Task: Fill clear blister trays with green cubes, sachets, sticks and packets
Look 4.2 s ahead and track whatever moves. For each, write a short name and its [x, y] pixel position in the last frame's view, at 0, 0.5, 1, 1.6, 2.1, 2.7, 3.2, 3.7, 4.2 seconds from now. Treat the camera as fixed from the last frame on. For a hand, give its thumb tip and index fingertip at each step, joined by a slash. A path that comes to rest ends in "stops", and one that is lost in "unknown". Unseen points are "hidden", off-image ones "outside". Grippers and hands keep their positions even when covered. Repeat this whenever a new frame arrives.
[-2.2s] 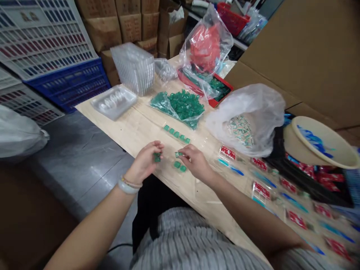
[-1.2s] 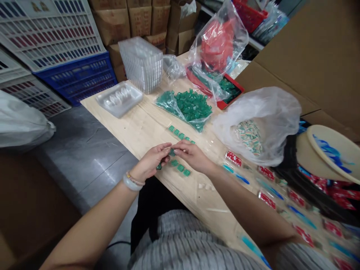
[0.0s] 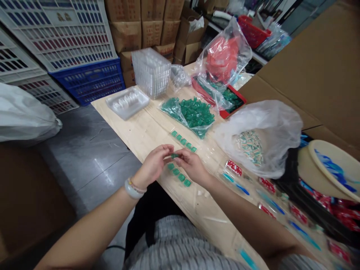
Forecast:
green cube: [174, 155] [175, 153] [171, 155] [167, 161] [165, 160] stops
left hand: [170, 149]/[173, 147] [177, 155]/[175, 155] [165, 154]/[161, 157] [166, 159]/[166, 160] [178, 169]/[179, 171] [196, 120]/[190, 124] unknown
right hand: [174, 158]/[172, 155] [177, 150]/[176, 150] [170, 157]/[170, 156] [180, 161]/[180, 155] [182, 179]/[182, 171] [213, 132]/[213, 142] [256, 87]/[257, 82] [224, 82]/[219, 82] [193, 96]/[190, 94]

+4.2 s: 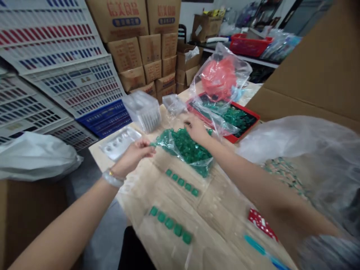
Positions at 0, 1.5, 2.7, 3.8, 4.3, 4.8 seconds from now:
green cube: [152, 145] [125, 167] [128, 164] hidden hidden hidden
left hand: [157, 147]/[152, 145] [124, 170]/[126, 172] [124, 165]/[128, 174] [177, 128]/[176, 127] [163, 131]/[165, 130] [131, 159]/[133, 155]
right hand: [185, 128]/[183, 126] [127, 165]/[129, 163] [131, 171]/[132, 167] [186, 124]/[183, 123] [180, 127]/[178, 126] [178, 130]/[177, 128]

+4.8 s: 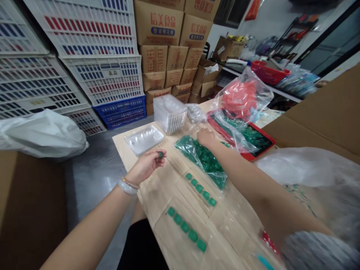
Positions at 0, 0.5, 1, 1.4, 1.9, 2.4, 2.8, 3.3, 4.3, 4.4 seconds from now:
green cube: [160, 154] [154, 164] [157, 163] stops
green cube: hidden [168, 167] [156, 167] [151, 172] [150, 177] [152, 180] [153, 170] [154, 171] [157, 169] [157, 169]
left hand: [162, 155]/[165, 153] [145, 171]/[152, 168] [137, 173]/[144, 167] [147, 174]/[147, 177] [147, 182]/[145, 183] [147, 182]/[147, 183] [145, 169]/[146, 171] [149, 172]/[152, 169] [150, 189]/[155, 178] [151, 188]/[156, 179]
right hand: [200, 137]/[198, 136] [167, 168]/[165, 165] [155, 172]/[152, 168] [151, 178]/[144, 173] [151, 185]/[142, 180] [147, 185]/[153, 185] unknown

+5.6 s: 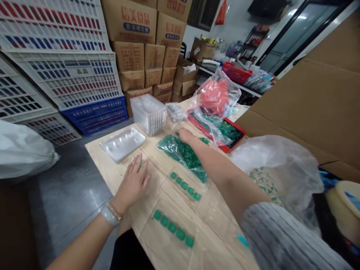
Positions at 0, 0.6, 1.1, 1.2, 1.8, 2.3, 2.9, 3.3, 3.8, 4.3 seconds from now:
green cube: hidden [153, 178] [135, 195] [134, 195] [149, 195] [237, 256] outside [210, 268] stops
left hand: [148, 175]/[147, 161] [140, 181]/[140, 178] [128, 200]/[127, 197] [128, 200]/[126, 197] [147, 211]/[146, 200] outside outside outside [193, 178]/[186, 189] [197, 132]/[195, 131]
right hand: [180, 134]/[177, 133] [147, 185]/[145, 179] [140, 198]/[135, 196] [140, 198]/[133, 196] [151, 207]/[146, 204] outside/[237, 266] outside outside [232, 263]/[229, 243] [205, 138]/[200, 137]

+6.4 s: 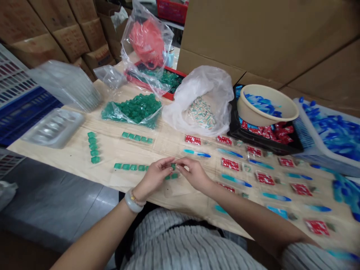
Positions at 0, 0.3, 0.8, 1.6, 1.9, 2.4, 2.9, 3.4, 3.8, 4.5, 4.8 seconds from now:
green cube: [173, 166] [178, 167] [179, 165] [193, 150] [198, 144] [188, 145] [182, 154] [181, 158] [182, 158] [181, 158] [179, 160]
left hand: [174, 170]/[174, 159] [178, 169]/[179, 161] [179, 166]/[182, 161] [183, 67]/[177, 77] [185, 64]/[182, 69] [190, 143]/[191, 142] [183, 153]/[183, 153] [181, 157]/[179, 156] [180, 157]/[181, 156] [177, 160]/[178, 157] [180, 166]/[180, 166]
right hand: [178, 167]/[174, 166] [181, 168]/[179, 169] [184, 167]/[183, 169] [197, 152]/[199, 153] [200, 143]/[203, 146] [192, 144]/[192, 143] [185, 155]/[186, 157] [183, 158]/[184, 160] [186, 160]/[186, 161] [184, 159]/[183, 162] [185, 165]/[183, 167]

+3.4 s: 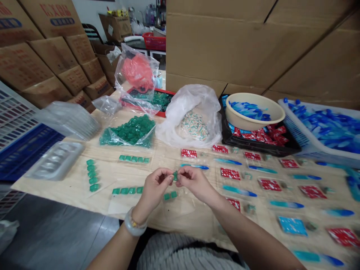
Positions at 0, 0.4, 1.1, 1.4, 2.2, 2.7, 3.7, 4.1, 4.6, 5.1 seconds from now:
green cube: [175, 176] [176, 175] [176, 175] [175, 179] [172, 181] [175, 183] [180, 191] stops
left hand: [174, 176]/[173, 175] [173, 176]/[174, 175] [171, 179]/[173, 176] [175, 184]/[176, 184] [168, 180]/[169, 183] [172, 184]/[175, 180] [174, 200]/[176, 197] [179, 199]/[182, 192] [151, 151]/[154, 150] [150, 121]/[150, 120]
right hand: [176, 177]/[177, 178] [180, 178]/[179, 179] [177, 178]/[177, 180] [180, 183]/[177, 186] [175, 182]/[177, 184] [182, 190]/[179, 191] [183, 196]/[180, 195] [185, 196]/[182, 193] [180, 161]/[175, 158] [154, 122]/[152, 123]

